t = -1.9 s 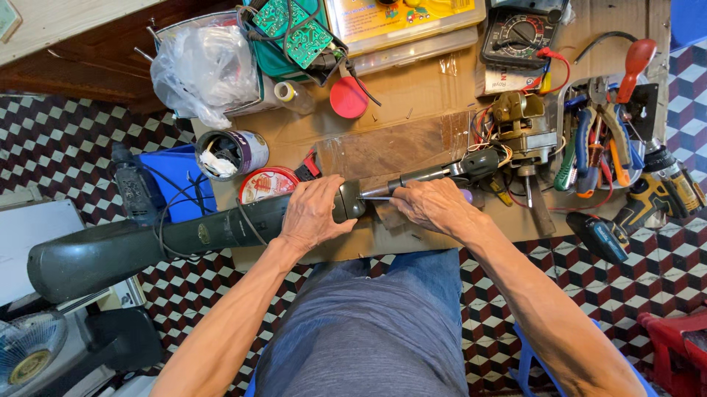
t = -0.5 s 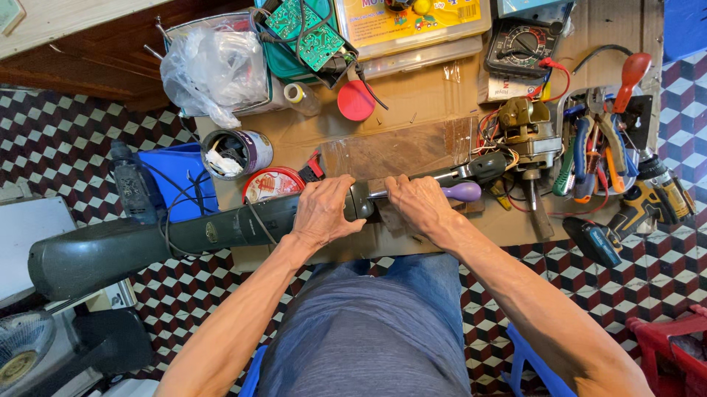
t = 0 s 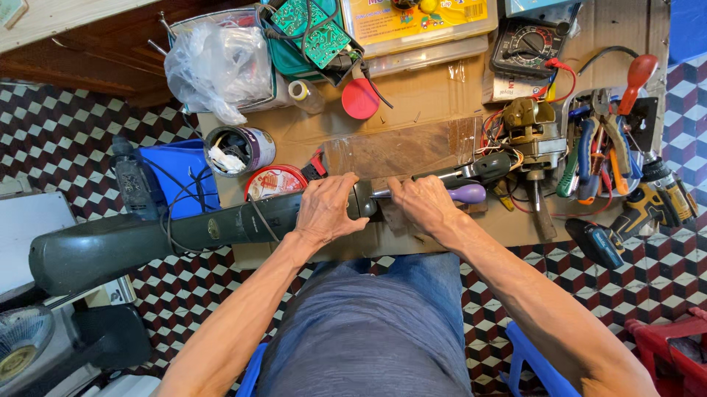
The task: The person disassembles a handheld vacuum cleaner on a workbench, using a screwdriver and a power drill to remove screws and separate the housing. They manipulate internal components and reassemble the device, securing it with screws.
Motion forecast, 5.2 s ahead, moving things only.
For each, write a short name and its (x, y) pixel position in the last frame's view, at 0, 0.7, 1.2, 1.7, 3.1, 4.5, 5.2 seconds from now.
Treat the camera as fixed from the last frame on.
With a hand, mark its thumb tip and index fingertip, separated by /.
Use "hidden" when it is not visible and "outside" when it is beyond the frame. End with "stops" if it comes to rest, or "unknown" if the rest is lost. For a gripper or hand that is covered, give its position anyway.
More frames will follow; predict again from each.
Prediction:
dark green appliance column with motor: (245, 223) (244, 222) (243, 222) (245, 223) (245, 242) stops
purple-handled screwdriver: (449, 194) (447, 187) (447, 191) (449, 194) hidden (574, 157) hidden
dark plastic housing end cap: (365, 200) (364, 199) (364, 199) (365, 198) (353, 219) stops
left hand: (363, 220)/(355, 179) (363, 220)/(355, 179) (362, 221)/(354, 179) (364, 220)/(355, 179) (294, 252)/(272, 243) (202, 249)/(228, 250) (264, 284)/(273, 276)
right hand: (405, 196)/(402, 188) (404, 196)/(401, 187) (402, 198)/(400, 190) (408, 203)/(403, 190) (541, 154)/(547, 148) (432, 194)/(445, 190) (385, 230)/(386, 227)

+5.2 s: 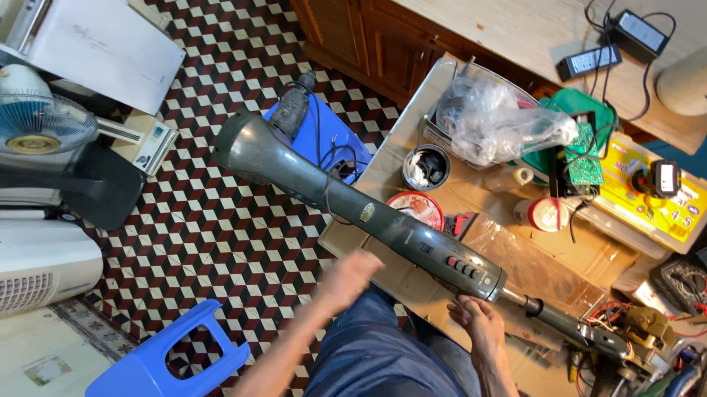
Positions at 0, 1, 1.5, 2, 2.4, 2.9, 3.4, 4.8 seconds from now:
black power cord: (329, 185) (329, 185) (320, 177) (241, 162) (165, 180) (269, 151) (243, 83) (360, 150)
left hand: (371, 261)/(373, 260) (210, 78)/(214, 79) (252, 194)/(258, 193) (278, 205)/(291, 189) (101, 115)/(122, 124) (222, 160)/(229, 144) (185, 146)/(221, 145) (310, 163)/(327, 178)
right hand: (465, 299)/(459, 296) (421, 287)/(424, 281) (310, 206)/(329, 202) (227, 164)/(233, 164) (292, 141)/(301, 161) (273, 179)/(283, 180) (169, 147)/(172, 125) (554, 355)/(542, 346)

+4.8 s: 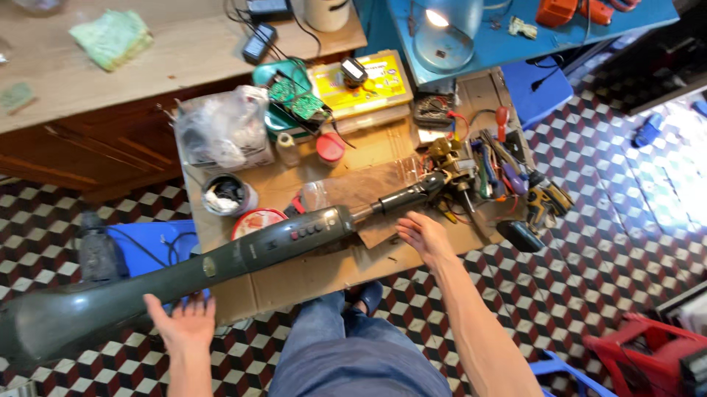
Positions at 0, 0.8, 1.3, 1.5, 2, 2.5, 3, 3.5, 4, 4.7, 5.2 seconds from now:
dark green appliance column with motor: (241, 257) (263, 272) (259, 269) (261, 268) (254, 265) (236, 267) (248, 258) (242, 257) (238, 251) (241, 248) (254, 236)
left hand: (149, 297)/(186, 291) (207, 284)/(184, 276) (174, 284)/(173, 286) (167, 286)/(168, 283) (147, 308)/(148, 278) (138, 291)/(154, 285) (167, 287)/(176, 292) (152, 287)/(168, 275) (194, 263)/(211, 262) (199, 264)/(211, 260) (252, 255)/(270, 264)
right hand: (414, 212)/(408, 216) (402, 195)/(401, 210) (415, 194)/(406, 199) (421, 192)/(406, 193) (432, 196)/(400, 199) (429, 197)/(396, 197) (439, 197)/(403, 188) (416, 208)/(405, 204) (412, 211)/(399, 203) (345, 219)/(352, 216) (357, 219)/(357, 212)

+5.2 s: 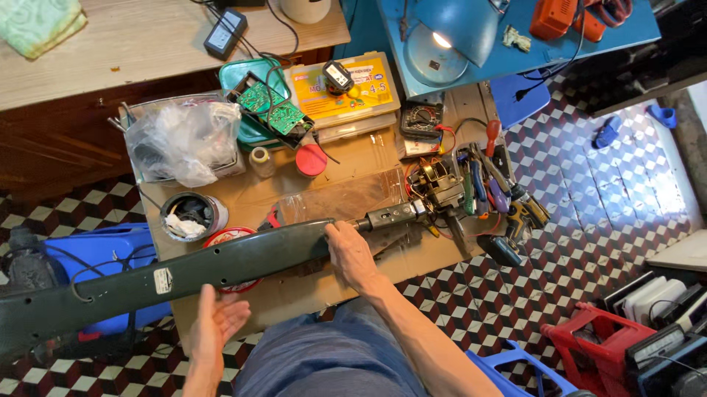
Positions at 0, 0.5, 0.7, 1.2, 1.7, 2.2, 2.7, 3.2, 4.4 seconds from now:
dark green appliance column with motor: (210, 270) (199, 276) (196, 277) (191, 278) (194, 278) (200, 277) (221, 267) stops
left hand: (212, 283)/(235, 288) (315, 260)/(305, 223) (315, 261)/(304, 225) (313, 261)/(303, 224) (315, 261)/(304, 224) (320, 252)/(312, 226) (329, 242)/(324, 236) (331, 239)/(325, 234) (332, 236)/(322, 234)
right hand: (330, 243)/(330, 236) (323, 237)/(330, 234) (326, 245)/(323, 238) (323, 242)/(330, 238) (324, 243)/(324, 238) (337, 256)/(330, 216) (336, 255)/(324, 218) stops

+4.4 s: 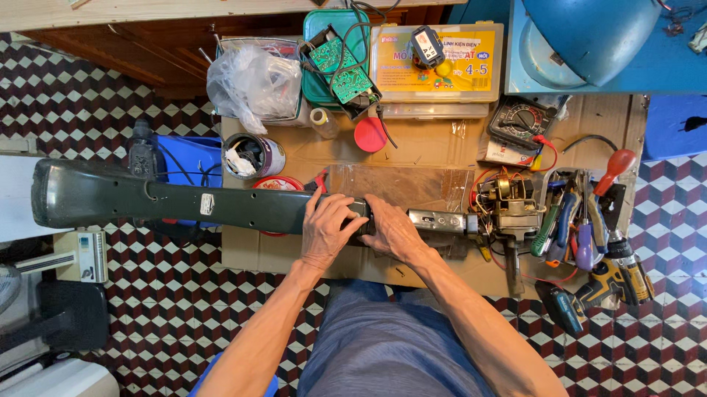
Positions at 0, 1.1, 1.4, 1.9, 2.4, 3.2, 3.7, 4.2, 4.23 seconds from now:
small metal bolt: hidden (400, 194) (450, 169) (481, 154) (510, 131) (535, 124) (528, 111) stops
left hand: (362, 221)/(353, 215) (394, 206)/(388, 193) (445, 192)/(446, 175) (470, 184)/(482, 164) (495, 138)/(506, 127) (510, 132)/(526, 123) (502, 117)/(518, 115) stops
right hand: (366, 240)/(368, 197) (409, 205)/(406, 188) (459, 181)/(454, 165) (492, 167)/(479, 157) (513, 141)/(517, 138) (527, 137)/(546, 133) (524, 127)/(544, 117) (527, 124)/(538, 116) (527, 123)/(538, 116)

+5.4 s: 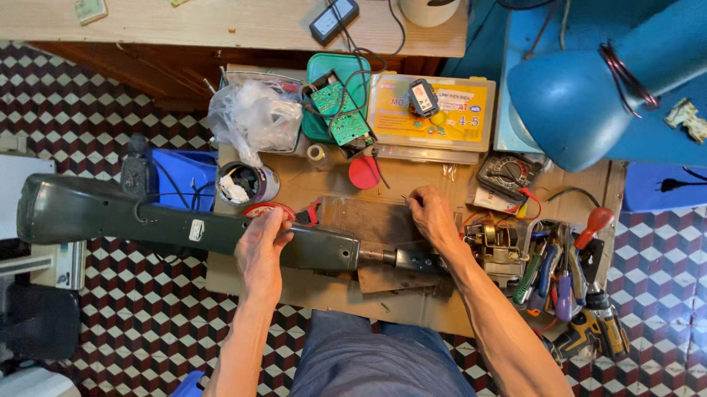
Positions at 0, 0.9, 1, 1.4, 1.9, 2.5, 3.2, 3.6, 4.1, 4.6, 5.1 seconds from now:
dark green appliance column with motor: (232, 235) (229, 238) (231, 238) (227, 238) (227, 238) (222, 235) (216, 232) (225, 235) (230, 231) stops
dark plastic housing end cap: hidden hidden hidden (354, 253) (352, 253) (352, 256) (363, 257) (367, 257) (368, 262) (369, 259) (373, 255)
left hand: (278, 215)/(283, 216) (295, 246)/(297, 241) (293, 244)/(301, 239) (287, 247)/(295, 240) (286, 250)/(294, 245) (285, 250)/(284, 243) (281, 247)/(280, 241) (280, 247)/(277, 240) (277, 245)/(273, 243) (284, 246)/(280, 243) (287, 246)/(288, 242)
right hand: (409, 198)/(413, 197) (348, 276)/(356, 228) (347, 273)/(355, 231) (345, 268)/(354, 235) (346, 281)/(352, 231) (350, 270)/(356, 238) (362, 280)/(372, 242) (372, 282)/(374, 241) (373, 287)/(377, 247) (377, 284)/(377, 241) (386, 269)/(381, 235)

